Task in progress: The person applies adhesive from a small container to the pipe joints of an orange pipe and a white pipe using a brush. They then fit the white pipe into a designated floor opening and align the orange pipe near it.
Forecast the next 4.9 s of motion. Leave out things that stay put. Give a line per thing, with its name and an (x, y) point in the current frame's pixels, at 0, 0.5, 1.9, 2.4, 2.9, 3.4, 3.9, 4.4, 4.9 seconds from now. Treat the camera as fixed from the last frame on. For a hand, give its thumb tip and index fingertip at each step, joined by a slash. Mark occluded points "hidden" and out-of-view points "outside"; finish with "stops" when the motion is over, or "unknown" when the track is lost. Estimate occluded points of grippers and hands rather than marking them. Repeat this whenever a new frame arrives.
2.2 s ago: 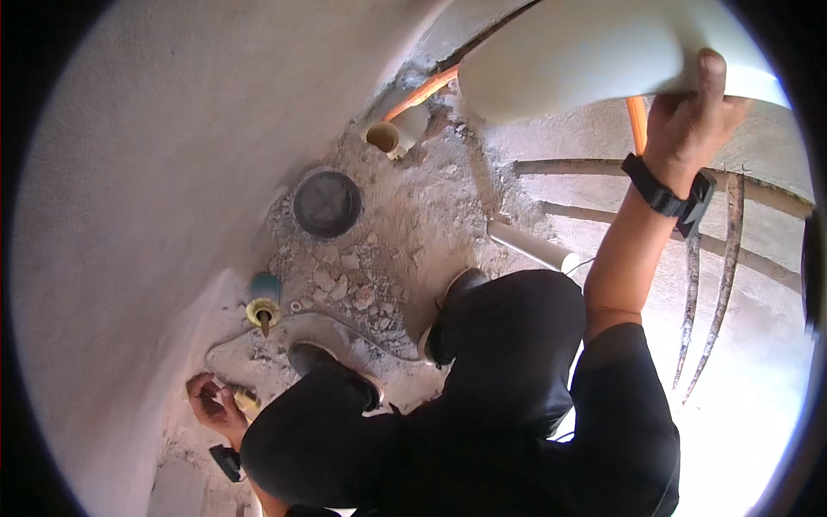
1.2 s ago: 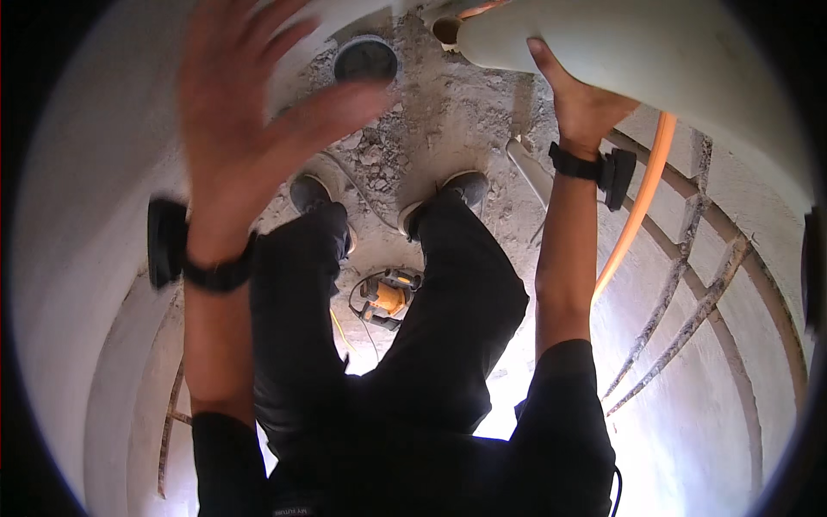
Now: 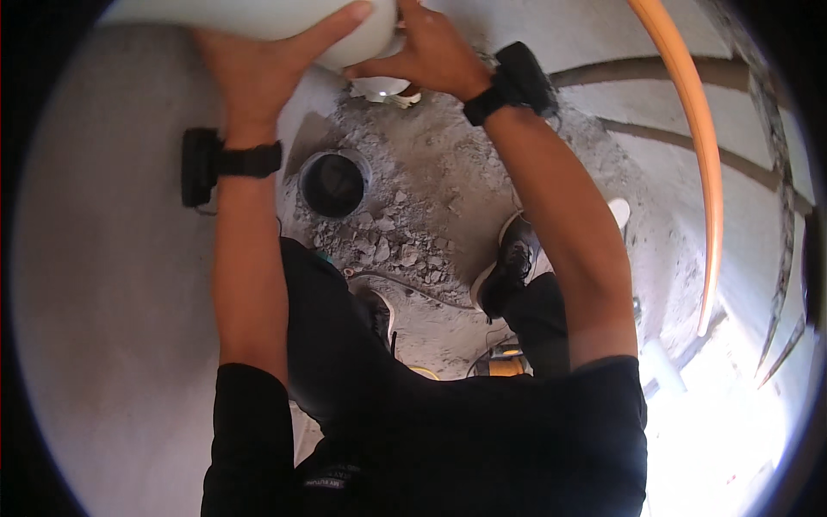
large white PVC pipe: (291, 16) (350, 25) (405, 25) (402, 23) (314, 55) outside outside outside outside
left hand: (355, 11)/outside (387, 32)/outside (414, 59)/(356, 6) (419, 60)/outside (395, 19)/outside outside (396, 5)/outside (394, 0)/outside (395, 7)/outside
right hand: (350, 72)/outside (357, 61)/outside (392, 74)/(398, 42) (411, 71)/(414, 23) unknown

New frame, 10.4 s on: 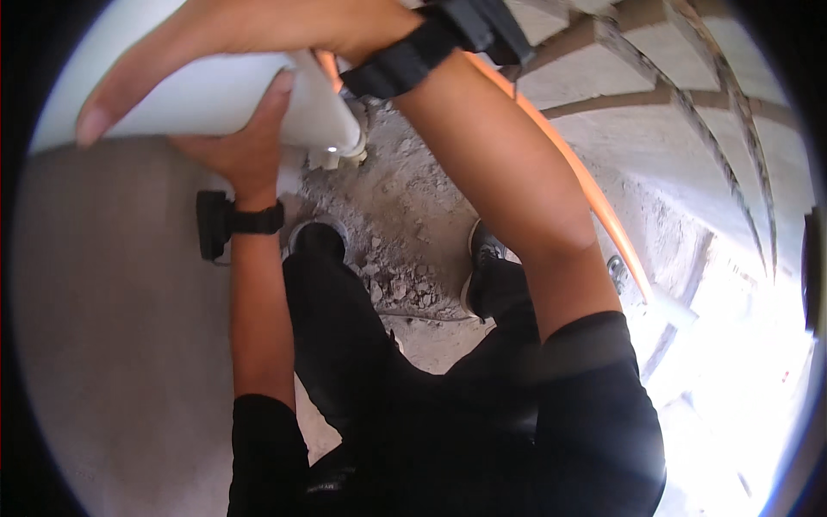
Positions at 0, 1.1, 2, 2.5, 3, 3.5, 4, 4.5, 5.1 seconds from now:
large white PVC pipe: (207, 93) (301, 133) (238, 83) (188, 67) (192, 74) (182, 78) (244, 95) (244, 95) (294, 143)
orange pipe with elbow joint: (536, 119) (536, 119) (482, 100) (557, 61) (630, 48) (580, 12) (561, 18) (602, 40) outside
left hand: (300, 76)/(210, 60) (279, 50)/(189, 45) (281, 71)/(200, 65) (271, 74)/(201, 69) (241, 81)/(194, 74) (236, 90)/(194, 81) (281, 157)/(211, 147) (274, 152)/(239, 140) (293, 58)/(168, 48)

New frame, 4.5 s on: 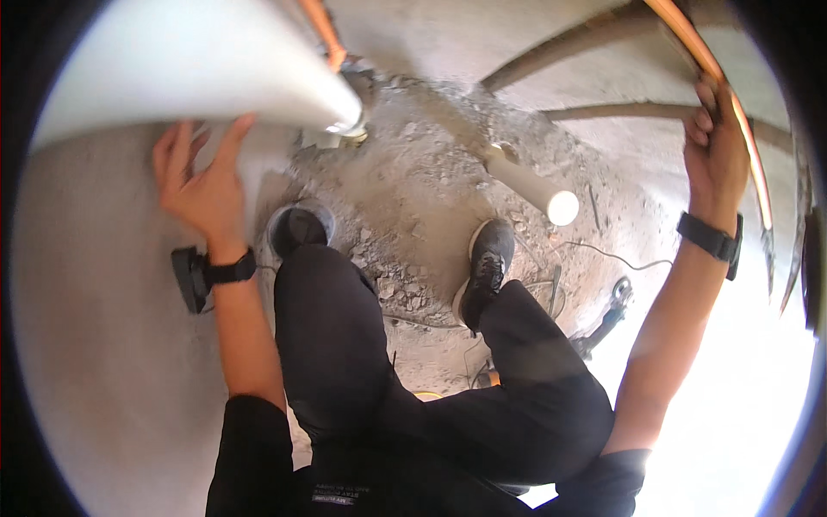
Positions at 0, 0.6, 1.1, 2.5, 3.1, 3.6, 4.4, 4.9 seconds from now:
large white PVC pipe: (194, 65) (234, 116) (224, 119) (231, 104) (237, 94) (223, 131) (191, 63) (194, 23)
orange pipe with elbow joint: (672, 18) outside outside outside outside outside outside outside
right hand: (722, 90)/(705, 75) (730, 93)/(713, 83) (734, 93)/(714, 82) (734, 97)/(714, 83) (733, 99)/(712, 85) (730, 93)/(710, 79) (714, 85)/(699, 74) (716, 74)/(683, 64)

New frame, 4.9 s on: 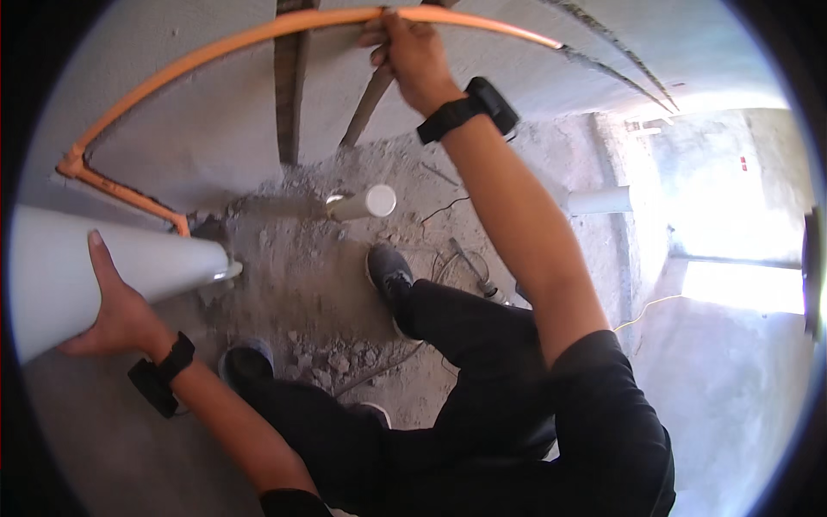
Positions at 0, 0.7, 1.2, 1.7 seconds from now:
large white PVC pipe: (78, 269) (120, 266) (125, 262) (133, 283)
orange pipe with elbow joint: (291, 23) (493, 29) (502, 40) (475, 25)
right hand: (387, 6)/(365, 26) outside/(382, 9) stops

